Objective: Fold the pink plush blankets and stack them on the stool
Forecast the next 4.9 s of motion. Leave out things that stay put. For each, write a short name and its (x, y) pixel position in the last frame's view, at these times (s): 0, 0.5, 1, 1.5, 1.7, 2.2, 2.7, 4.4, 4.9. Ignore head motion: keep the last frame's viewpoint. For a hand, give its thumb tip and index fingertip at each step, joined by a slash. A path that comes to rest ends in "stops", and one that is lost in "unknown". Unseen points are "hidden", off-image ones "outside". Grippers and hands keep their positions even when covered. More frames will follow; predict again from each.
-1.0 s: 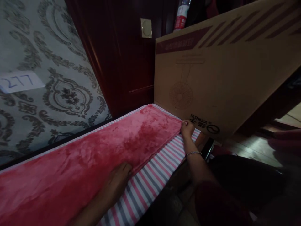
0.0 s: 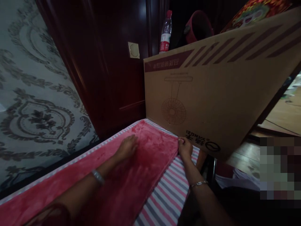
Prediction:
pink plush blanket: (101, 185) (131, 164) (139, 162) (132, 165) (121, 175) (95, 198) (82, 205) (104, 176) (102, 183)
left hand: (137, 146)/(139, 140) (139, 123)/(137, 124) (141, 119)/(140, 120) (142, 124)/(140, 119) (143, 134)/(142, 127) (123, 140)/(123, 135) (88, 155)/(88, 160) (94, 153)/(94, 158) (93, 152)/(93, 157)
right hand: (180, 139)/(177, 139) (179, 139)/(177, 139) (180, 138)/(178, 137) (180, 139)/(178, 138) (180, 140)/(178, 139) (180, 141)/(179, 140) (179, 141)/(178, 140) (145, 123)/(148, 124) (142, 123)/(145, 124)

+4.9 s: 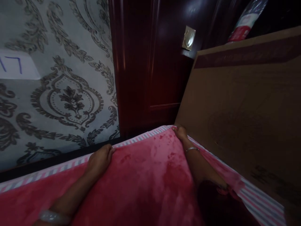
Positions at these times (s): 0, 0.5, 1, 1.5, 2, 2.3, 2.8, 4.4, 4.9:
pink plush blanket: (115, 191) (119, 194) (114, 194) (105, 197) (91, 198) (90, 196) (96, 188) outside outside
left hand: (113, 149)/(111, 155) (114, 150)/(111, 157) (114, 149)/(112, 155) (115, 148)/(112, 154) outside/(190, 215) outside outside unknown
right hand: (170, 128)/(172, 129) (181, 133)/(183, 138) (190, 141)/(194, 147) (209, 155)/(212, 162) (217, 161)/(222, 166) (220, 160)/(222, 166) (219, 159)/(222, 167) (242, 200)/(238, 186) outside/(215, 210)

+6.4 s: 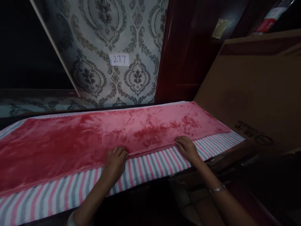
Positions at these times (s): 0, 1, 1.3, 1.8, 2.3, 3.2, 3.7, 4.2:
pink plush blanket: (120, 132) (117, 137) (121, 136) (112, 137) (115, 135) (127, 135) (138, 135) (140, 132)
left hand: (126, 155)/(129, 156) (99, 163)/(102, 150) (92, 172)/(90, 157) (10, 197)/(4, 187) outside outside (109, 164)/(115, 156) (107, 155)/(116, 146)
right hand: (177, 143)/(174, 143) (132, 151)/(126, 140) (122, 163)/(115, 152) (128, 163)/(118, 156) (129, 162)/(121, 155) (122, 163)/(117, 153) (121, 133)/(121, 127) (111, 116)/(111, 108)

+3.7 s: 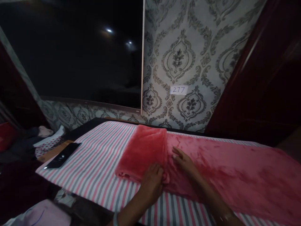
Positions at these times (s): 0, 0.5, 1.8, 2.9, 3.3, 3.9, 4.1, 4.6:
pink plush blanket: (193, 166) (195, 163) (201, 164) (191, 157) (181, 156) (161, 155) (164, 158) (168, 161)
left hand: (158, 183)/(164, 178) (161, 174)/(169, 168) (176, 187)/(183, 177) (133, 169)/(127, 158) (130, 176)/(130, 161) (96, 162)/(97, 152) (95, 165)/(95, 161) (127, 175)/(131, 163)
right hand: (173, 155)/(171, 148) (162, 134)/(162, 126) (172, 147)/(174, 136) (147, 133)/(140, 129) (142, 133)/(141, 136) (125, 117)/(122, 118) (121, 133)/(119, 128) (143, 135)/(143, 131)

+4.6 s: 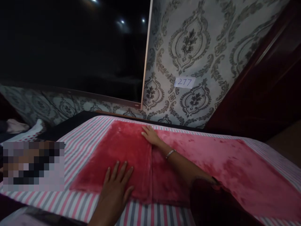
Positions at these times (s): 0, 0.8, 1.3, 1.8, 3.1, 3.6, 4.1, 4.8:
pink plush blanket: (174, 162) (174, 161) (166, 155) (160, 151) hidden (165, 152) (159, 153) (161, 154)
left hand: (128, 182)/(132, 167) (142, 185)/(153, 167) unknown
right hand: (143, 132)/(143, 127) (151, 129)/(149, 122) (175, 140)/(172, 134) (295, 180)/(295, 179) unknown

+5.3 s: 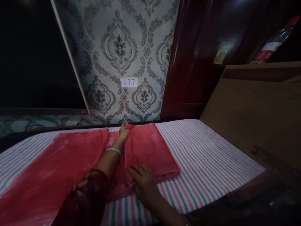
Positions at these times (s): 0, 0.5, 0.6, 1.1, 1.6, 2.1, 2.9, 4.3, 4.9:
left hand: (131, 130)/(125, 123) (128, 131)/(122, 124) (128, 131)/(122, 123) (144, 141)/(141, 132) (143, 147)/(138, 138) (134, 151)/(129, 143) (137, 134)/(131, 130) (138, 184)/(137, 166) (131, 184)/(134, 177)
right hand: (136, 181)/(127, 170) (126, 186)/(120, 174) (124, 190)/(120, 177) (152, 141)/(150, 132) (147, 147)/(147, 139) (147, 146)/(146, 139) (145, 134)/(145, 129) (151, 159)/(149, 149) (166, 174)/(161, 168)

